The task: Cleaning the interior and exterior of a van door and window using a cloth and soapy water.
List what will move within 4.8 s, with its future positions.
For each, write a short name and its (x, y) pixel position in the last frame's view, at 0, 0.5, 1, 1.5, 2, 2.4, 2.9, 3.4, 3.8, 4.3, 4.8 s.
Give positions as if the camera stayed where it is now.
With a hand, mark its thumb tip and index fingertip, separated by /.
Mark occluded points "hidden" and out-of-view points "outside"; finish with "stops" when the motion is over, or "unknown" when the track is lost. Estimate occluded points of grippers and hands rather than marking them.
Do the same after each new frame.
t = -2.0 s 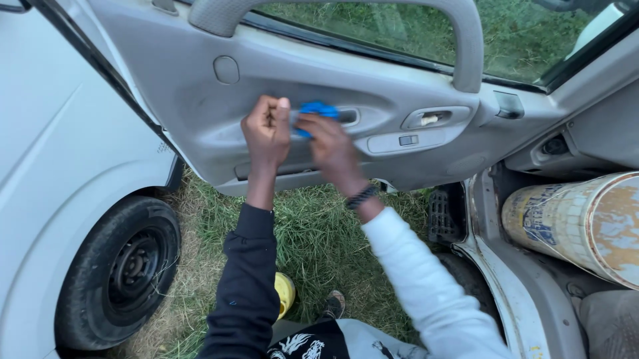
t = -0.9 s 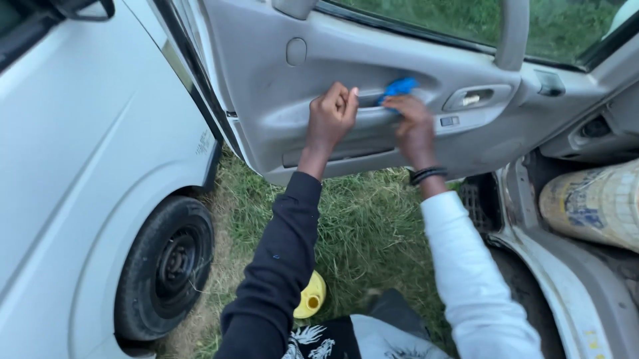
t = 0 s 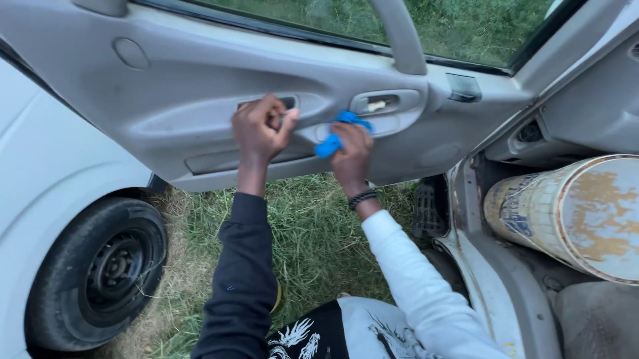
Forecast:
blue cloth: (341, 134) (330, 138) (362, 135) (365, 133) (363, 133) (360, 141) (398, 133) (365, 135) (368, 138) (366, 146) (347, 119)
left hand: (297, 109)/(282, 117) (304, 105)/(294, 103) (298, 109)/(290, 102) (303, 108)/(294, 107) (346, 140)/(346, 134) (347, 140)/(344, 137) (347, 143)/(344, 141) (342, 146)/(340, 144) (345, 143)/(342, 143) (348, 142)/(343, 142) (340, 142)/(334, 142)
right hand: (339, 142)/(331, 126) (329, 150)/(324, 128) (361, 142)/(360, 120) (367, 142)/(360, 128) (366, 138)/(367, 125) (369, 142)/(366, 126) (394, 122)/(392, 114) (364, 128)/(375, 115) (373, 129)/(381, 121) (366, 149)/(363, 132) (354, 114)/(357, 101)

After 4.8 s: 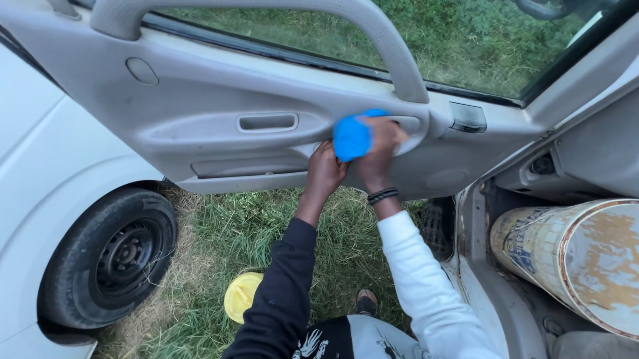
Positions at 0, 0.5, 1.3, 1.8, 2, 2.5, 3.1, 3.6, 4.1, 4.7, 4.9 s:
blue cloth: (353, 136) (364, 108) (406, 142) (460, 142) (477, 118) (462, 120) (536, 126) (462, 99) (538, 95) (485, 138) (479, 158)
grey ashtray lid: (467, 117) (467, 117) (467, 117) (467, 117) (484, 99) (589, 84) stops
left hand: (347, 157)/(341, 157) (352, 156)/(351, 156) (410, 183)/(404, 180) (442, 172)/(438, 163) (453, 164)/(452, 154) (454, 146)/(451, 137) (449, 127)/(450, 121) (439, 139)/(441, 132) (421, 154)/(426, 146) (452, 154)/(458, 143) (454, 159)/(459, 149)
right hand: (360, 130)/(364, 117) (359, 120)/(363, 90) (390, 161)/(415, 142) (433, 156)/(476, 137) (460, 139)/(498, 109) (442, 138)/(467, 117) (551, 115)/(549, 111) (456, 117)/(455, 85) (543, 93)/(541, 76) (490, 128)/(476, 122) (484, 149)/(470, 124)

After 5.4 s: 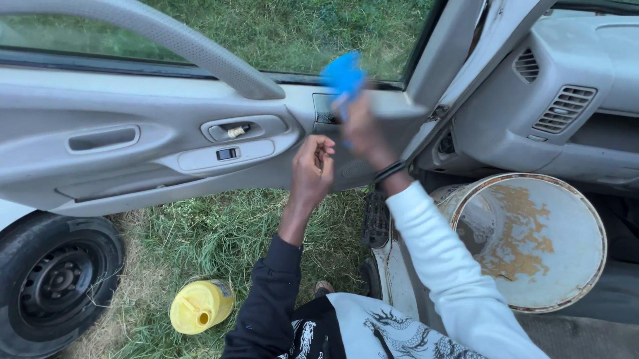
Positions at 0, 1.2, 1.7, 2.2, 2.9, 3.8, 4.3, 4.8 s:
blue cloth: (343, 78) (358, 96) (367, 72) (362, 98) (328, 125) (316, 126) (319, 95) (319, 87)
grey ashtray lid: (326, 108) (326, 108) (335, 100) (335, 90) stops
left hand: (328, 153)/(330, 145) (322, 156)/(323, 141) (320, 151)/(320, 135) (323, 152)/(329, 146) (310, 142)/(322, 150) (308, 145)/(322, 152) (316, 160)/(322, 158) (309, 164)/(314, 162)
right hand: (339, 106)/(350, 78) (341, 126)/(366, 59) (358, 72)/(373, 51) (358, 97)/(369, 84) (340, 144)/(328, 130) (320, 148)/(318, 127) (342, 91)/(327, 74) (335, 96)/(344, 72)

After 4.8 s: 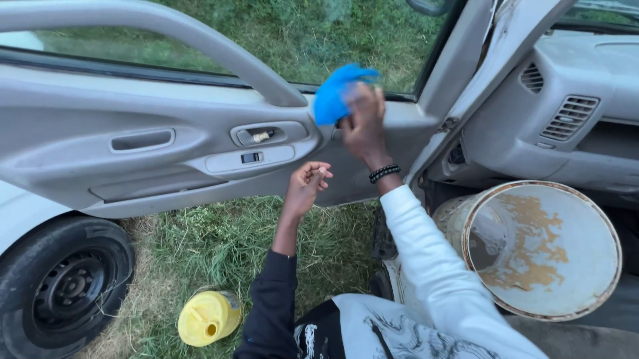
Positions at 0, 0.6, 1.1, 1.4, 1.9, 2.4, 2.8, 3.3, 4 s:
blue cloth: (337, 94) (344, 103) (341, 110) (337, 109) (422, 89) (337, 107) (343, 101) (401, 86) (385, 109)
left hand: (325, 168)/(329, 167) (302, 165)/(309, 166) (327, 160)/(328, 153) (335, 170)/(339, 167) (326, 173)/(332, 172) (330, 174)/(334, 171) (327, 168)/(332, 167) (335, 169)/(339, 169) (343, 170)/(347, 170)
right hand: (353, 103)/(361, 81) (351, 101)/(353, 91) (357, 100)/(362, 82) (345, 100)/(344, 89) (429, 76)/(426, 69) (342, 102)/(345, 94) (350, 100)/(363, 90) (420, 71)/(408, 69) (393, 121)/(392, 105)

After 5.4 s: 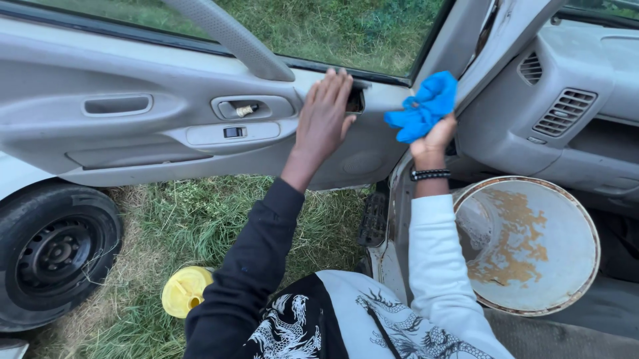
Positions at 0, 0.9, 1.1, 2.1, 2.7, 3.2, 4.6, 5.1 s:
blue cloth: (425, 106) (406, 110) (360, 110) (447, 0) outside hidden outside outside
grey ashtray lid: (351, 83) (345, 97) stops
left hand: (352, 118)/(347, 74) (366, 170)/(364, 145) (377, 173)/(376, 147) (389, 174)/(388, 149) (372, 173)/(371, 151) (319, 160)/(317, 142) (297, 120)/(300, 109) (212, 67)/(206, 64)
right hand: (447, 101)/(435, 91) (400, 123)/(416, 106) (399, 129)/(408, 119) (465, 2)/outside outside unknown

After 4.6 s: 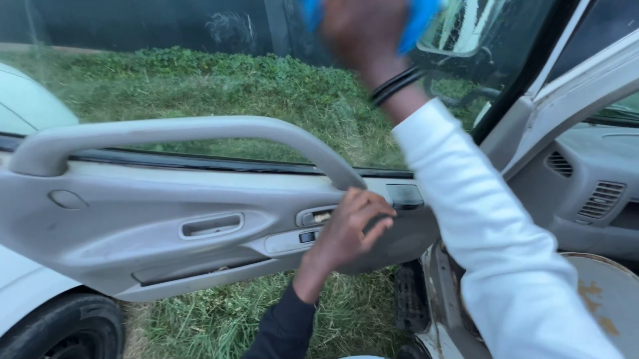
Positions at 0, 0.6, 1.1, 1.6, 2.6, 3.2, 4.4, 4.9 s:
blue cloth: (369, 15) (342, 37) (333, 57) (368, 132) (399, 179) (367, 152) (378, 139) (444, 98)
left hand: (388, 223)/(388, 212) (322, 191)/(317, 189) (316, 197)/(311, 193) (333, 219)/(329, 215) (395, 204)/(387, 183) (385, 198)/(374, 175) (373, 226)/(372, 208) (398, 227)/(396, 209)
right hand: (316, 18)/(326, 1) (291, 67)/(302, 35) (317, 81)/(320, 31) (357, 139)/(355, 122) (413, 186)/(411, 175) (375, 160)/(379, 141) (381, 158)/(378, 132) (415, 123)/(417, 102)

